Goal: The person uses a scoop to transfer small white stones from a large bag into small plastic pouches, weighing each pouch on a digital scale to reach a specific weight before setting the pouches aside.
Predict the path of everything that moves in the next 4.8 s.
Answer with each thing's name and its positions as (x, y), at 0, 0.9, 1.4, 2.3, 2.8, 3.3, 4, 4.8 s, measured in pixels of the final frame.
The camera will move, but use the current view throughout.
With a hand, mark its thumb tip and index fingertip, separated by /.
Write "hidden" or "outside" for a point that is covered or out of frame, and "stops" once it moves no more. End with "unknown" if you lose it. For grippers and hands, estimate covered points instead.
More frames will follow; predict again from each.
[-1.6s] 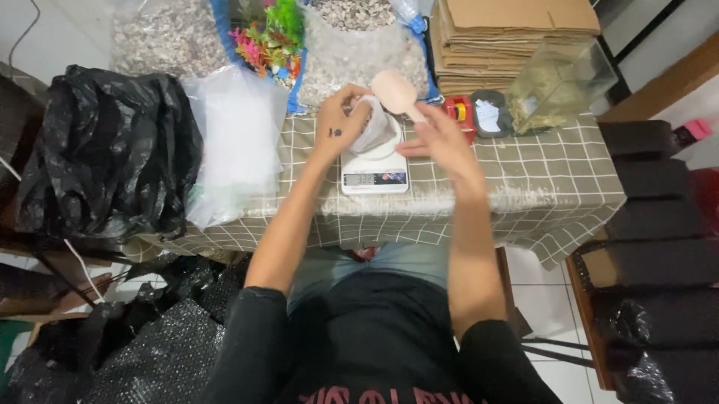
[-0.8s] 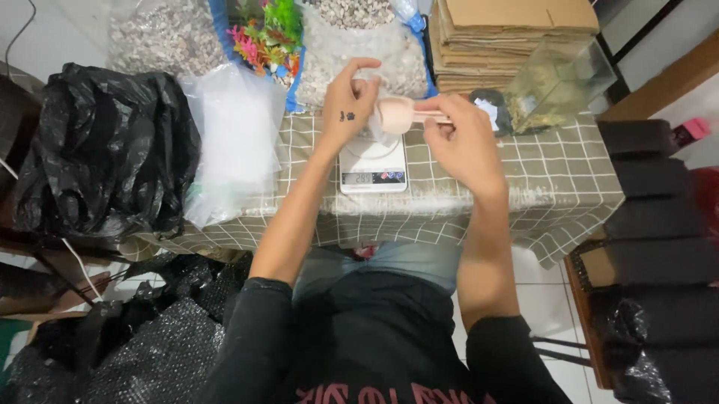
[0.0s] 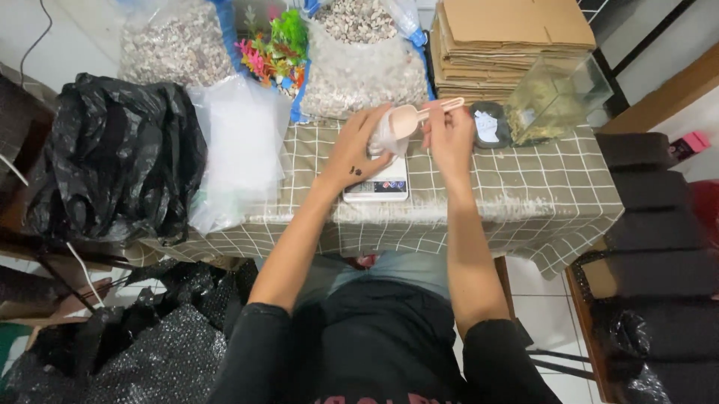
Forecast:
pale pink plastic scoop: (409, 119) (411, 115) (409, 122) (412, 54) (406, 118) (398, 115) (403, 121) (424, 74)
left hand: (393, 153)/(393, 106) (405, 154)/(406, 114) (379, 118)/(376, 125) (356, 113)/(365, 117) (358, 119)/(367, 113) (365, 119)/(375, 103) (377, 128)/(380, 123) (369, 122)/(375, 111)
right hand: (434, 106)/(423, 108) (438, 99)/(422, 103) (437, 113)/(425, 116) (419, 69)/(421, 52) (441, 101)/(424, 109) (428, 97)/(412, 104) (433, 107)/(418, 117) (465, 65)/(452, 74)

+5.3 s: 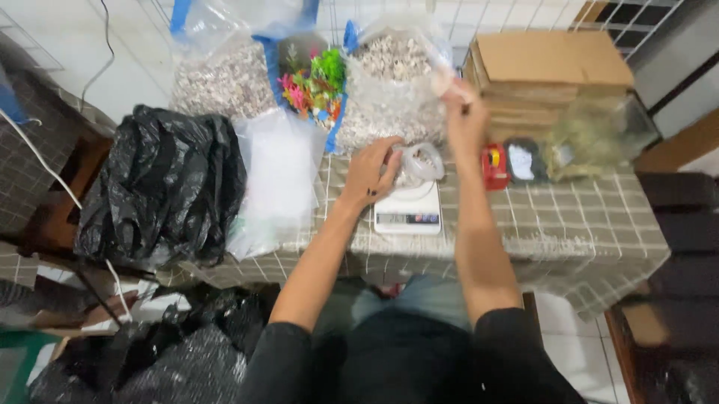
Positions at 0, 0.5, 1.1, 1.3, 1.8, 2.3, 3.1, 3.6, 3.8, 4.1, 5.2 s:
pale pink plastic scoop: (446, 84) (453, 146) (451, 156) (452, 155) (448, 161) (436, 156) (450, 154) (470, 107) (443, 74) (454, 89) (471, 155)
left hand: (400, 155)/(405, 141) (395, 156)/(402, 138) (400, 156)/(409, 148) (400, 157)/(409, 148) (399, 160)/(409, 152) (397, 158)/(410, 150) (392, 153)/(403, 144) (382, 146)/(392, 142) stops
right hand: (455, 96)/(455, 80) (509, 137)/(481, 134) (496, 143)/(470, 147) (495, 146)/(471, 150) (494, 146)/(468, 153) (475, 139)/(453, 147) (491, 140)/(470, 146) (516, 98)/(490, 108) (459, 83)/(454, 71) (470, 102)/(468, 89) (529, 147)/(498, 148)

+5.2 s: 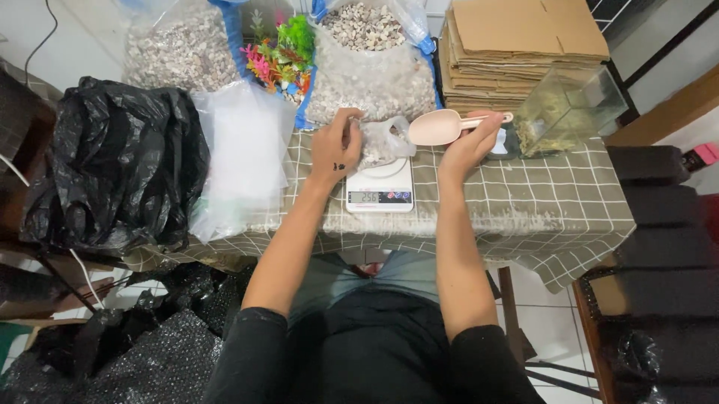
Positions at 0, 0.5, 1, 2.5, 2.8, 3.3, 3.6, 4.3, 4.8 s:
pale pink plastic scoop: (442, 127) (426, 129) (417, 130) (431, 96) (410, 26) (439, 119) (430, 124) (412, 127) (420, 124)
left hand: (352, 123)/(363, 119) (363, 134)/(371, 123) (365, 137)/(376, 126) (368, 133)/(380, 130) (355, 124)/(369, 122) (351, 123)/(363, 119) (367, 134)/(373, 125) (386, 149)/(398, 128) (378, 139)/(384, 130)
right hand: (499, 117)/(469, 119) (473, 115)/(446, 120) (459, 111)/(436, 119) (480, 82)/(459, 95) (410, 29)/(410, 16) (500, 111)/(471, 113) (483, 110)/(458, 111) (446, 103)/(423, 117) (462, 106)/(438, 117)

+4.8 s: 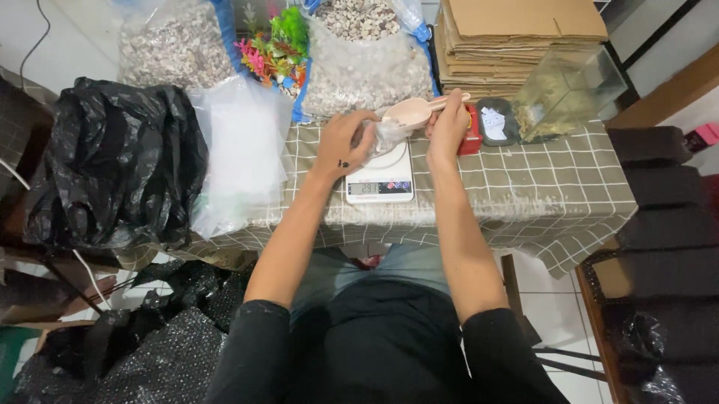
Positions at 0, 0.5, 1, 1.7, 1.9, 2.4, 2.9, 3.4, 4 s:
pale pink plastic scoop: (416, 111) (424, 85) (400, 35) (402, 118) (402, 117) (408, 114) (422, 110) (396, 5) (404, 38)
small clear pouch of stones: (389, 136) (388, 131) (387, 131) (386, 135) (385, 134) (385, 136) (377, 135) (381, 127) (375, 125)
left hand: (373, 127)/(379, 118) (367, 120)/(372, 112) (362, 119)/(370, 115) (368, 135)/(379, 110) (368, 135)/(384, 106) (362, 125)/(375, 125) (340, 100)/(359, 95) (335, 78)/(345, 69) (351, 90)/(360, 85)
right hand: (457, 90)/(434, 103) (477, 69)/(452, 79) (405, 51)/(405, 33) (442, 88)/(419, 103) (436, 85)/(413, 104) (447, 92)/(423, 105) (472, 88)/(446, 96) (412, 4)/outside (451, 13)/(430, 23)

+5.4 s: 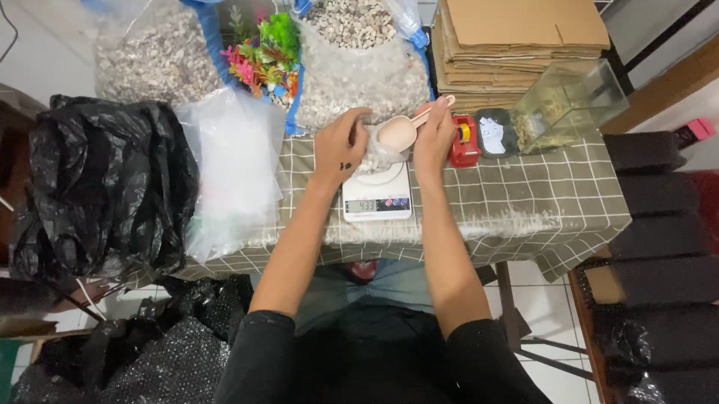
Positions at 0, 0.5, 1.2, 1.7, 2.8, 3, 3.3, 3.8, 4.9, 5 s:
pale pink plastic scoop: (402, 131) (409, 133) (405, 125) (416, 64) (416, 119) (427, 132) (410, 139) (406, 133) (428, 129) (433, 119)
left hand: (359, 123)/(371, 114) (392, 165)/(392, 120) (400, 168)/(389, 123) (345, 113)/(359, 117) (368, 122)/(368, 127) (366, 117)/(363, 122) (389, 123)/(380, 129) (378, 171)/(370, 133) (351, 101)/(351, 75) (334, 96)/(333, 71)
right hand: (444, 99)/(417, 116) (453, 112)/(425, 115) (436, 101)/(413, 116) (470, 52)/(440, 57) (438, 117)/(443, 125) (439, 133)/(455, 129) (421, 138)/(432, 134) (413, 128)/(426, 131) (448, 126)/(454, 127) (454, 116)/(462, 118)

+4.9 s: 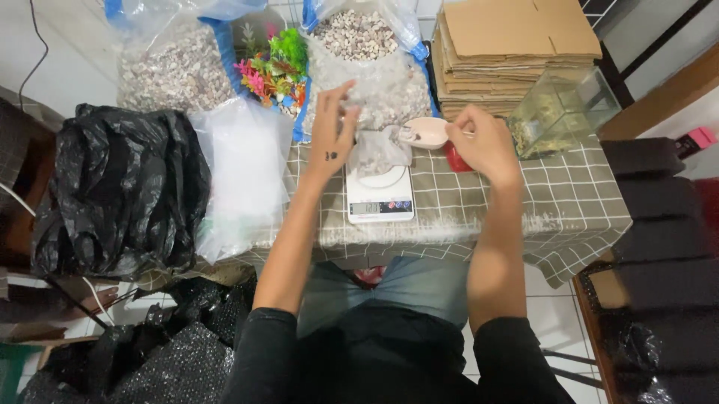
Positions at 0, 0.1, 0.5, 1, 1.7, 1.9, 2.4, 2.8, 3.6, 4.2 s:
pale pink plastic scoop: (429, 132) (434, 122) (387, 47) (439, 71) (419, 139) (415, 140) (405, 144) (417, 143) (410, 146) (406, 147)
left hand: (356, 105)/(356, 81) (340, 100)/(339, 77) (339, 106)/(342, 92) (337, 111)/(346, 101) (363, 132)/(371, 121) (375, 156)/(395, 136) (357, 147)/(371, 155) (360, 147)/(373, 156) stops
right hand: (448, 129)/(454, 130) (453, 119)/(461, 121) (403, 44)/(404, 45) (464, 81)/(461, 76) (428, 136)/(433, 132) (420, 136)/(429, 138) (422, 141)/(427, 141) (427, 138)/(438, 140) (424, 143)/(433, 147) (423, 147)/(427, 148)

